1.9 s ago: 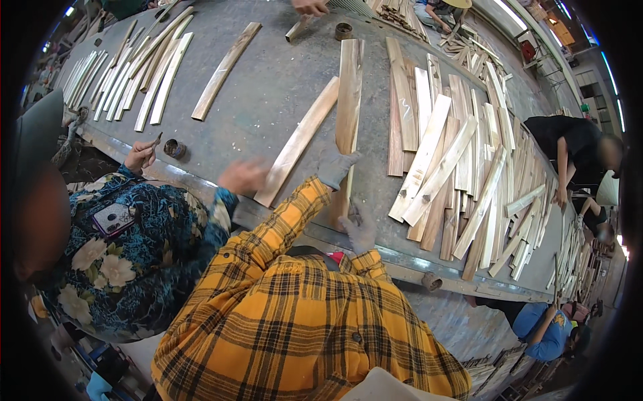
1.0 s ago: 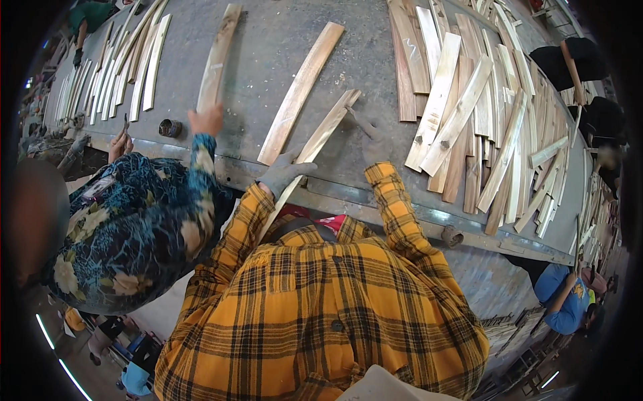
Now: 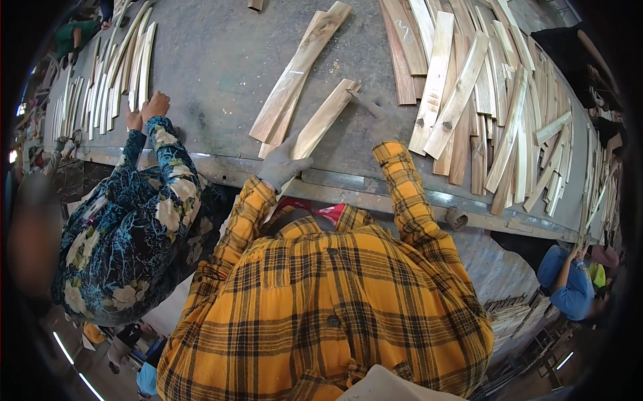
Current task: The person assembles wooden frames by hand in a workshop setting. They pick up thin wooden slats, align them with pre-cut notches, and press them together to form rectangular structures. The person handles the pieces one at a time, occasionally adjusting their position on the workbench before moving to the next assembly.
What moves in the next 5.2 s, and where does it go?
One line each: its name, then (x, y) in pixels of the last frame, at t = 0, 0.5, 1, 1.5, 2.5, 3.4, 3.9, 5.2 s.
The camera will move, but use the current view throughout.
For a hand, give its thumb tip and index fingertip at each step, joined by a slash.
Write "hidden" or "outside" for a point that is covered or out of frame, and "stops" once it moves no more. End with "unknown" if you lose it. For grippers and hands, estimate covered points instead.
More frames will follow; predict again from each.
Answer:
small metal putty knife: (357, 97) (334, 107) (376, 112) (418, 119) hidden (438, 131) hidden hidden
tan wooden slat with brown streak: (306, 140) (302, 139) (365, 18) (365, 18) (365, 18) (365, 18) (365, 18) hidden
pale wooden slat with dark knot: (435, 83) (435, 83) (416, 80) (461, 91) hidden hidden hidden hidden
pale wooden slat with small knot: (458, 96) (458, 96) (458, 96) (426, 62) (452, 91) (460, 94) (460, 94) hidden
pinkish wooden slat: (289, 103) (289, 103) (289, 103) (305, 70) (387, 54) (377, 31) (377, 31) hidden
brown wooden slat chalked 5: (298, 70) (298, 70) (298, 70) (291, 70) (386, 53) (375, 33) (375, 33) hidden
cream wooden slat: (146, 62) (146, 62) (146, 62) (146, 62) (146, 62) (274, 61) (327, 48) (346, 81)
left hand: (309, 161)/(299, 133) (310, 159)/(306, 141) (362, 87)/(332, 56) (289, 129)/(264, 107) (377, 100)/(362, 85) (267, 124)/(250, 110) (315, 122)/(300, 102) (343, 163)/(345, 152)
right hand: (369, 112)/(357, 94) (349, 122)/(342, 109) (408, 126)/(414, 120) (404, 112)/(414, 102) (417, 149)/(425, 144) (421, 133)/(418, 124) (473, 120)/(477, 120) (356, 120)/(359, 103)

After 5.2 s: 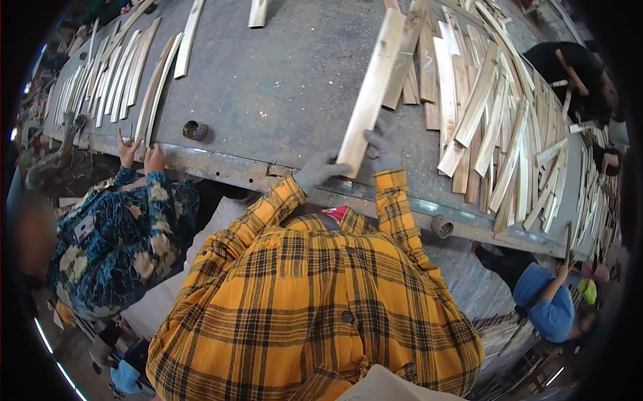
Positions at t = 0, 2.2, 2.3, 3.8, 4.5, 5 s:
small metal putty knife: hidden (304, 115) (301, 116) hidden hidden (368, 142)
whitish wooken slat with brown patch: hidden (278, 109) (282, 109) (227, 50) (315, 88) (330, 81)
left hand: (352, 171)/(353, 161) (288, 162)/(298, 173) (290, 162)/(302, 171) (230, 46)/(232, 49) (307, 76)/(327, 79) (314, 59)/(335, 65)
right hand: (368, 131)/(373, 115) (298, 137)/(299, 128) (293, 139)/(296, 128) (386, 113)/(395, 106) (356, 160)/(353, 146) (365, 155)/(373, 135)

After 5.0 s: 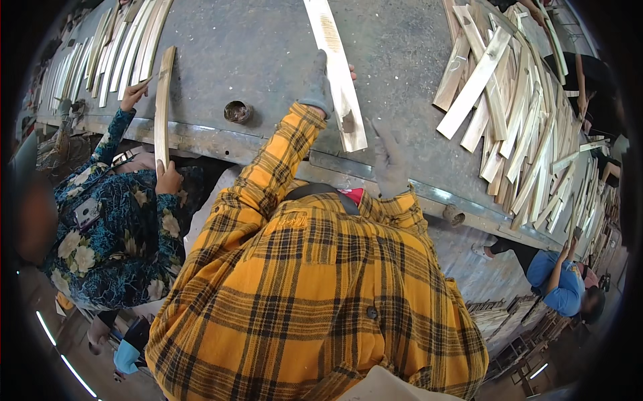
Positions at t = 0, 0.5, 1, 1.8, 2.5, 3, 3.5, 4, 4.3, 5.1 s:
small metal putty knife: (374, 128) (390, 135) hidden hidden hidden (388, 108) (407, 134) (423, 159) (362, 132) hidden
whitish wooken slat with brown patch: (337, 70) (348, 61) (393, 56) hidden hidden hidden hidden hidden hidden hidden
pale yellowish wooden slat: hidden hidden hidden (141, 43) (152, 36) (183, 2) outside (337, 10) stops
light wooden slat with chalk mark: hidden hidden hidden (159, 27) (169, 38) (206, 13) (279, 9) (345, 60) (345, 60) (342, 26)
reddish-brown wooden slat with chalk mark: hidden hidden hidden (171, 24) (180, 38) (214, 27) (266, 43) (354, 80) (354, 80) (346, 41)
tan wooden slat with small knot: hidden hidden hidden (184, 25) (196, 34) (234, 28) (312, 44) (423, 101) (401, 108) (442, 72)
left hand: (321, 50)/(341, 55) (354, 68)/(352, 60) (363, 76)/(359, 58) (161, 36)/(146, 45) (186, 49)/(163, 45) (214, 45)/(202, 19) (276, 32)/(276, 10) outside outside (297, 73)/(306, 36)
right hand: (371, 141)/(378, 122) (374, 146)/(375, 135) (400, 149)/(401, 140) (454, 129)/(469, 130) (388, 90)/(395, 78) (383, 113)/(388, 100) (399, 138)/(407, 126) (412, 160)/(420, 152) (356, 131)/(379, 119) (391, 99)/(429, 93)

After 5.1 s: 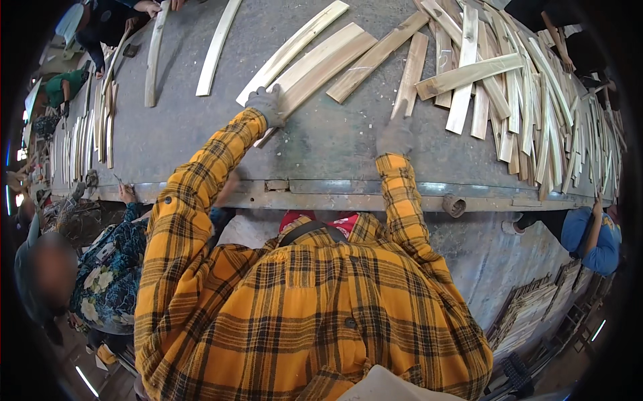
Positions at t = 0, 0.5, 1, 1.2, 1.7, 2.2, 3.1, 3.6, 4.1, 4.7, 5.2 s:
small metal putty knife: hidden hidden hidden (403, 137) hidden hidden hidden (419, 149) hidden hidden hidden
light wooden slat with chalk mark: (306, 66) (333, 79) (331, 87) (331, 88) (333, 88) (336, 91) (344, 92) (346, 101) (332, 110) (350, 112) (472, 99)
reddish-brown wooden slat with chalk mark: (316, 80) (348, 98) (349, 102) (348, 104) (354, 107) (354, 107) (354, 107) (354, 107) (354, 107) (354, 107) (379, 98)
tan wooden slat with small knot: (410, 77) (411, 91) (414, 91) (415, 92) (411, 96) (503, 85) hidden hidden hidden hidden hidden
brown wooden slat with knot and chalk mark: (377, 56) (388, 74) (400, 90) (401, 92) (424, 103) stops
pale wooden slat with knot hole: hidden hidden hidden hidden hidden (432, 40) (429, 32) (366, 65) (395, 125) (403, 119) (403, 119)
left hand: (280, 124)/(276, 86) (325, 150)/(305, 114) (317, 155)/(293, 127) (318, 154)/(294, 126) (313, 143)/(299, 137) (314, 144)/(302, 137) (319, 149)/(309, 144) (326, 153)/(319, 137) (309, 172)/(315, 156) (329, 159)/(336, 160) (360, 162)/(345, 132)
right hand: (374, 120)/(405, 102) (367, 116)/(379, 110) (379, 146)/(390, 144) (385, 144)/(389, 143) (417, 169)/(405, 165) (498, 142)/(497, 145) (416, 66)/(424, 70) (403, 162)/(388, 152) (381, 187)/(393, 176) (348, 138)/(346, 130) (450, 124)/(460, 123)

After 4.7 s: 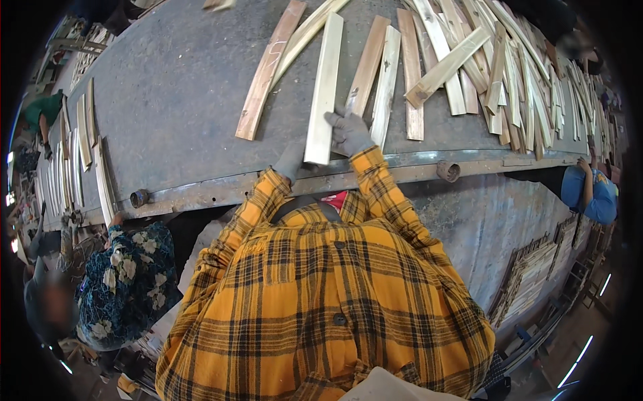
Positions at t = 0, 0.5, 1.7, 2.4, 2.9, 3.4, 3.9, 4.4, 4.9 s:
small metal putty knife: hidden hidden hidden (326, 128) (327, 116) (335, 113) (358, 121) (355, 138) (398, 158)
light wooden slat with chalk mark: (325, 88) (453, 60) hidden hidden hidden hidden hidden hidden hidden
reddish-brown wooden slat with chalk mark: (367, 70) (351, 71) (430, 19) (439, 19) (439, 19) (439, 19) hidden hidden hidden
pale wooden slat with knot hole: (385, 88) (385, 88) (385, 88) (294, 98) (271, 108) (318, 95) (355, 85) (374, 89) (412, 114)
left hand: (311, 139)/(318, 139) (343, 137)/(323, 108) (430, 81)/(407, 46) (321, 152)/(318, 136) (294, 170)/(282, 134) (320, 162)/(313, 127) (318, 160)/(305, 111) (321, 155)/(313, 106) (323, 159)/(323, 114)
right hand: (326, 115)/(324, 106) (433, 87)/(444, 85) (334, 162)/(340, 144) (309, 134)/(317, 121) (333, 135)/(327, 117) (352, 138)/(344, 118) (374, 145)/(367, 126) (377, 156)/(363, 141) (434, 181)/(435, 178)

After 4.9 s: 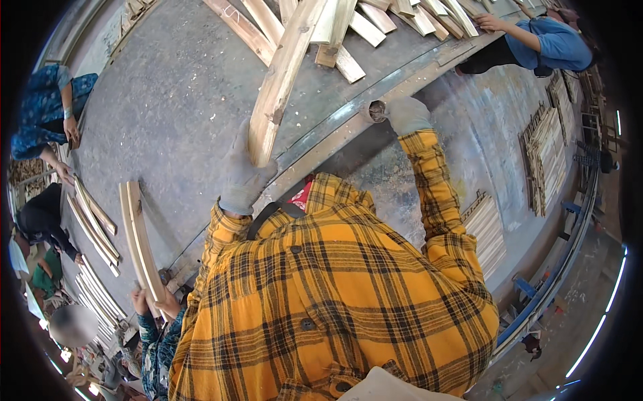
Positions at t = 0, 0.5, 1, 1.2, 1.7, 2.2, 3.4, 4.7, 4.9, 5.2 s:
small metal putty knife: (337, 115) (379, 112) (278, 99) (272, 105) (264, 111) (250, 109) (239, 127) (169, 163) (177, 139) (185, 129)
pale wooden slat with knot hole: (284, 75) (284, 78) (256, 73) (238, 78) (231, 80) (231, 81) (210, 95) (136, 132) (148, 124) (153, 118)
left hand: (270, 159)/(247, 121) (277, 164)/(256, 125) (271, 157)/(260, 119) (261, 157)/(252, 122) (257, 157)/(234, 126) (249, 165)/(215, 133) (236, 168)/(227, 138) (194, 192)/(162, 173) (200, 191)/(167, 172) (205, 183)/(180, 158)
right hand: (394, 114)/(394, 111) (393, 115)/(390, 115) (300, 112)/(295, 96) (301, 114)/(294, 101) (289, 121)/(275, 108) (286, 114)/(266, 107) (261, 124)/(251, 117) (196, 142)/(180, 143) (200, 126)/(184, 124) (211, 122)/(196, 117)

